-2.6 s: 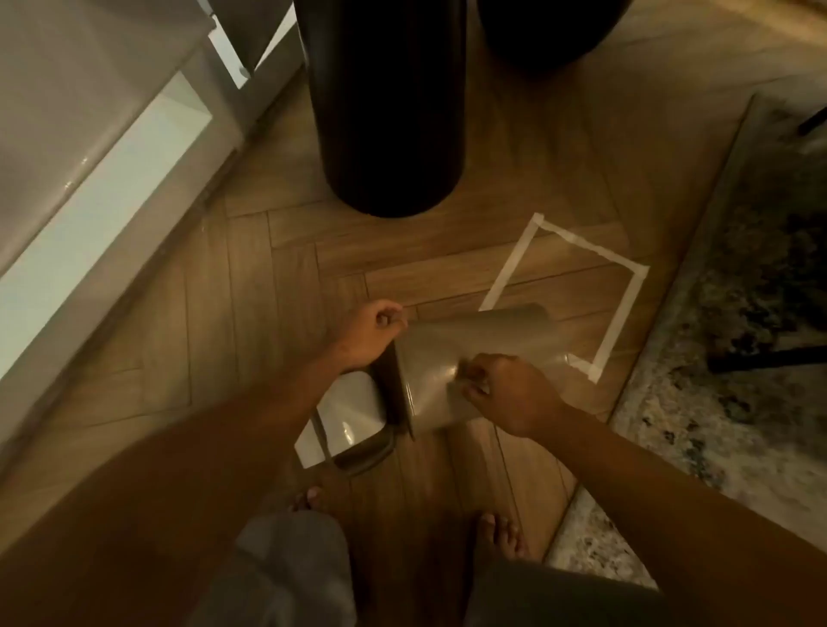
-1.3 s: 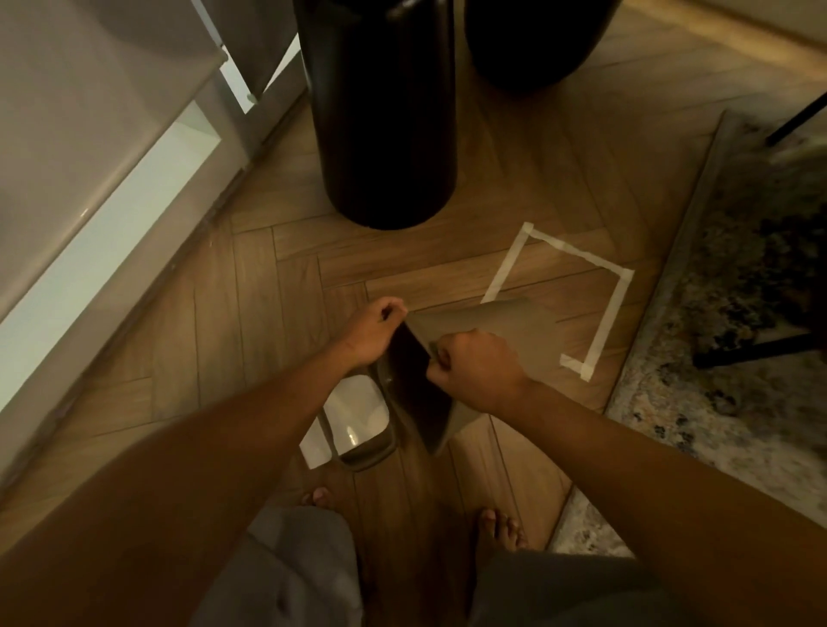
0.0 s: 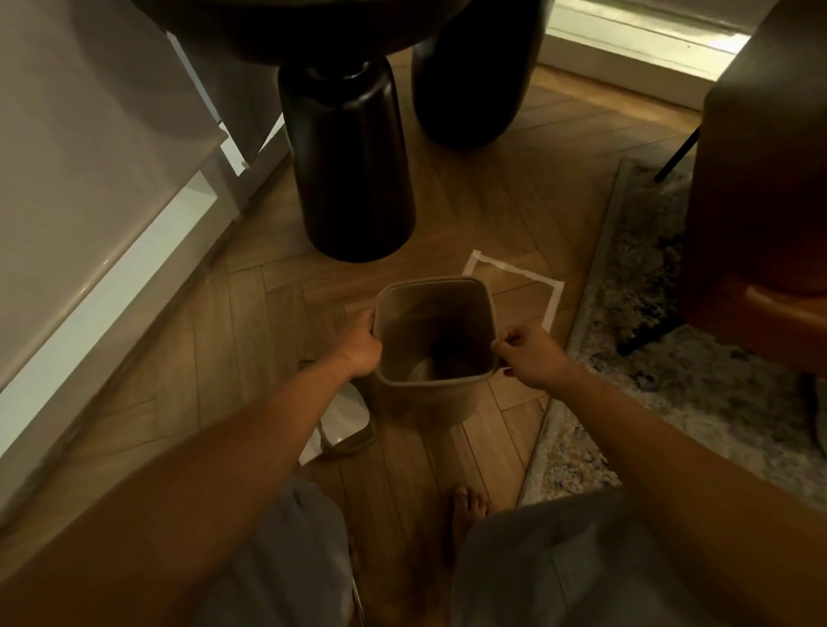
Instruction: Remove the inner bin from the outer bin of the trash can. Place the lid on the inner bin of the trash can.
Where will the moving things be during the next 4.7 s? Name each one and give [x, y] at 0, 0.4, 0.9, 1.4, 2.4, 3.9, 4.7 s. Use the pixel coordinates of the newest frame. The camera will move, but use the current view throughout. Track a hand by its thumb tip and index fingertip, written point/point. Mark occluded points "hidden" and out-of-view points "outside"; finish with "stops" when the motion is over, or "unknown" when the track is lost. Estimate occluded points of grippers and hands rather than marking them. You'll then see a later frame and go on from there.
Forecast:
beige plastic trash bin: [435, 346] [448, 341] [464, 375] [471, 386] [468, 397] [459, 393] [459, 393]
beige lid with white swing flap: [340, 416] [340, 416] [340, 416] [340, 416] [340, 416] [292, 391] [329, 259]
left hand: [383, 340]/[390, 316] [389, 337]/[391, 305] [422, 371]/[416, 332] [430, 378]/[429, 336] [357, 359]/[341, 331] [265, 372]/[256, 359] [297, 279]/[264, 261]
right hand: [496, 343]/[496, 348] [502, 354]/[499, 326] [517, 409]/[526, 366] [518, 410]/[518, 396] [443, 340]/[448, 299] [314, 379]/[314, 374] [367, 281]/[361, 272]

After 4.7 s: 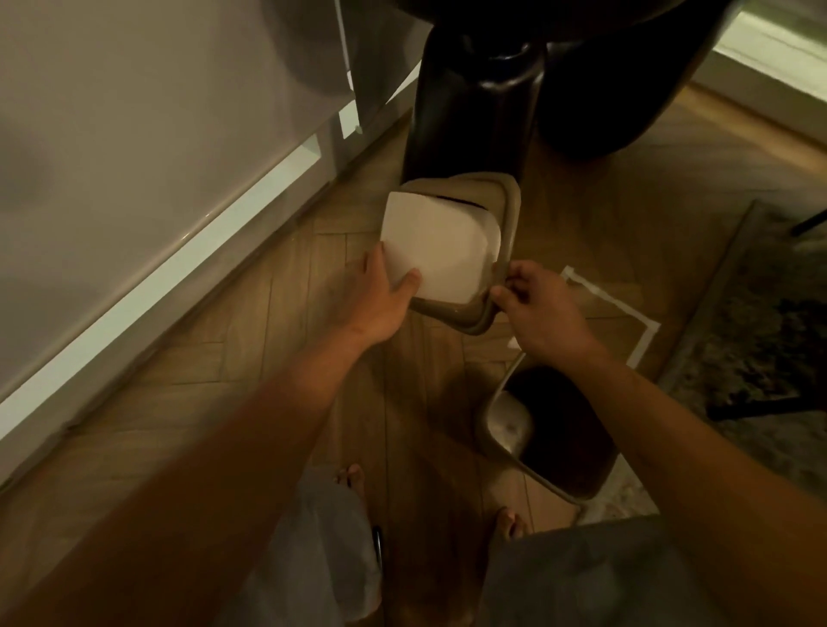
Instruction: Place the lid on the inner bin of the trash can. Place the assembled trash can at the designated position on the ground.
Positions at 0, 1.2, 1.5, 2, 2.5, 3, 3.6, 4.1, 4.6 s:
beige plastic trash bin: [553, 427] [553, 427] [553, 427] [553, 427] [553, 427] [553, 427] [553, 427] [553, 427] [552, 482]
beige lid with white swing flap: [448, 251] [547, 274] [592, 311] [591, 369] [581, 382] [585, 406] [574, 412] [576, 411] [582, 419]
left hand: [417, 267]/[382, 239] [502, 239]/[493, 261] [550, 264]/[534, 286] [572, 321]/[530, 329] [557, 352]/[531, 349] [565, 371]/[543, 356] [548, 379]/[520, 357] [551, 374]/[524, 357] [535, 374]/[525, 371]
right hand: [494, 287]/[488, 275] [632, 293]/[621, 291] [671, 308]/[646, 311] [657, 365]/[623, 377] [636, 392]/[619, 398] [624, 431]/[615, 436] [615, 439]/[607, 446] [615, 437]/[604, 442] [598, 450]/[622, 428]

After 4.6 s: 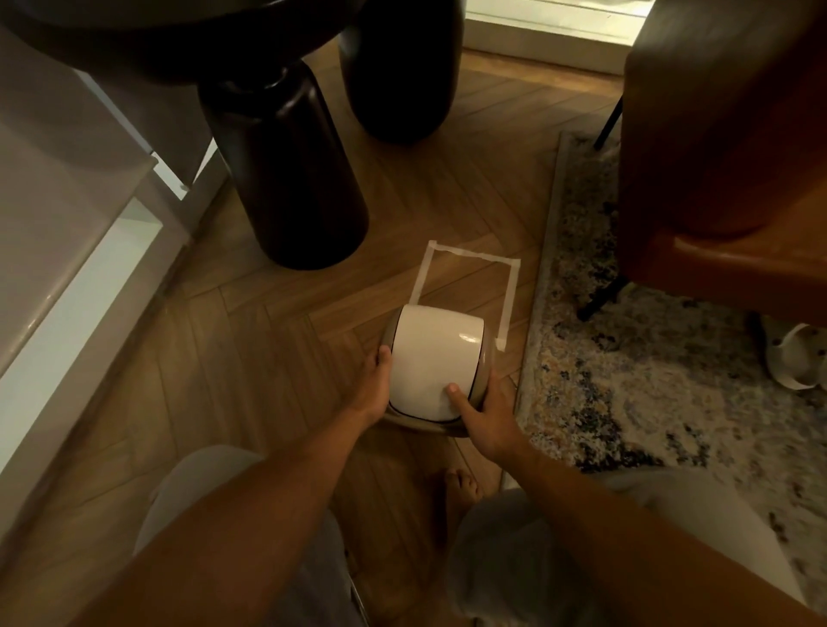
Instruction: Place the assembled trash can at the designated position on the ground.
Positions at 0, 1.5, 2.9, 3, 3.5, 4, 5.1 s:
beige plastic trash bin: [426, 427] [463, 311] [478, 249] [478, 250] [473, 259] stops
beige lid with white swing flap: [437, 365] [471, 281] [490, 210] [490, 210] [485, 220] stops
left hand: [385, 343]/[389, 344] [423, 273]/[428, 265] [458, 247]/[444, 207] [457, 249]/[443, 207] [442, 260]/[434, 216] [443, 261]/[433, 214] [446, 261]/[437, 206]
right hand: [448, 384]/[475, 358] [469, 322]/[518, 277] [498, 259]/[528, 202] [500, 259]/[528, 204] [498, 269]/[525, 217] [497, 273]/[528, 217] [501, 279]/[530, 215]

